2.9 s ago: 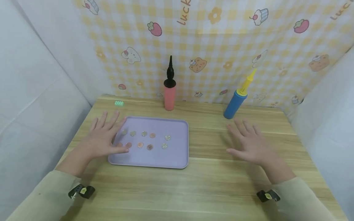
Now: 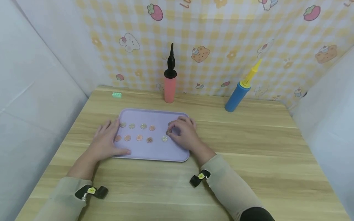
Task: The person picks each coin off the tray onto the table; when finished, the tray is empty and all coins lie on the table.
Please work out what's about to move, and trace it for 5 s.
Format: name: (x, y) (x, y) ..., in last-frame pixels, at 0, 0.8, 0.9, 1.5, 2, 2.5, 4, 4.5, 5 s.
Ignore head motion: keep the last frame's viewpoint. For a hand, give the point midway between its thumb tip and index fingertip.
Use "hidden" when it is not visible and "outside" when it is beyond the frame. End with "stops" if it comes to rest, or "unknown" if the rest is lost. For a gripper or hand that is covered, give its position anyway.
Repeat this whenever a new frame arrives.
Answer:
silver coin: (168, 132) (171, 127) (172, 126) (181, 124) (194, 122) (195, 124) hidden (194, 125) (194, 125)
right hand: (166, 133) (167, 127) (168, 125) (177, 123) (189, 122) (191, 125) (179, 128) (162, 144) (161, 145)

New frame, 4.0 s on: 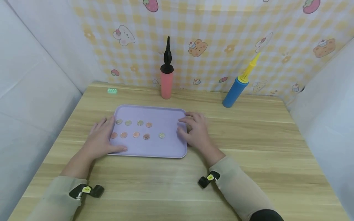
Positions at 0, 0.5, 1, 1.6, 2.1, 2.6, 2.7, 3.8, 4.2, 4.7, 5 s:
silver coin: (162, 135) (162, 135) (162, 134) (163, 140) (166, 143) (165, 144) (165, 144) (170, 134) (178, 140) (191, 137) (191, 138)
right hand: (176, 125) (159, 141) (157, 142) (160, 139) (163, 145) (163, 145) (163, 145) (166, 135) (174, 141) (186, 139) (187, 140)

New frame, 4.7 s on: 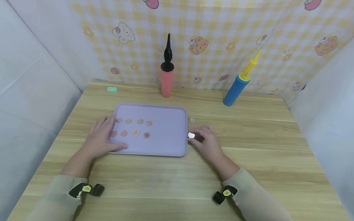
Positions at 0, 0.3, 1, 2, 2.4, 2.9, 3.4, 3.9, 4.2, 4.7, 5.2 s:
right hand: (187, 137) (188, 138) (188, 138) (189, 133) (181, 131) (152, 135) (142, 136) (143, 138) (141, 139) (142, 136) (142, 134)

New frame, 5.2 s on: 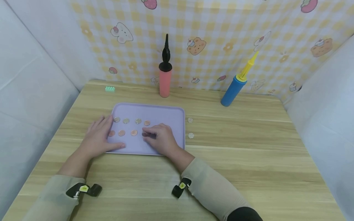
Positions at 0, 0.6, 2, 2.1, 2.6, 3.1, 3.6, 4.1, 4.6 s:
dark copper coin: (145, 134) (145, 133) (160, 127) (165, 125) (192, 119) (201, 119) (201, 120) (201, 120) hidden
right hand: (140, 134) (139, 133) (154, 128) (160, 126) (187, 119) (198, 119) (197, 121) (198, 121) (192, 120)

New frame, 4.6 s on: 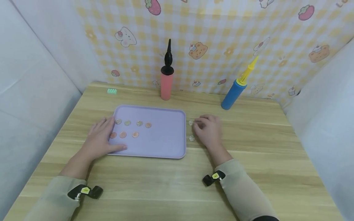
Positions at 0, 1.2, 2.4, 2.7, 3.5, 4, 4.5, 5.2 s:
shiny copper coin: (148, 125) hidden (150, 130) (148, 132) (150, 127) (148, 132) (151, 134) (166, 132)
right hand: (193, 122) (140, 128) (146, 131) (145, 133) (145, 127) (143, 134) (146, 136) (161, 133)

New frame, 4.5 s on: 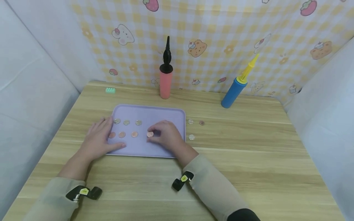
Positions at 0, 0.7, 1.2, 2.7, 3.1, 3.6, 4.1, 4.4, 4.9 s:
shiny copper coin: (150, 134) (165, 132) (186, 134) (201, 136) stops
right hand: (144, 136) (160, 133) (181, 136) (199, 138) (199, 138) (199, 136) (188, 132) (167, 130) (145, 134)

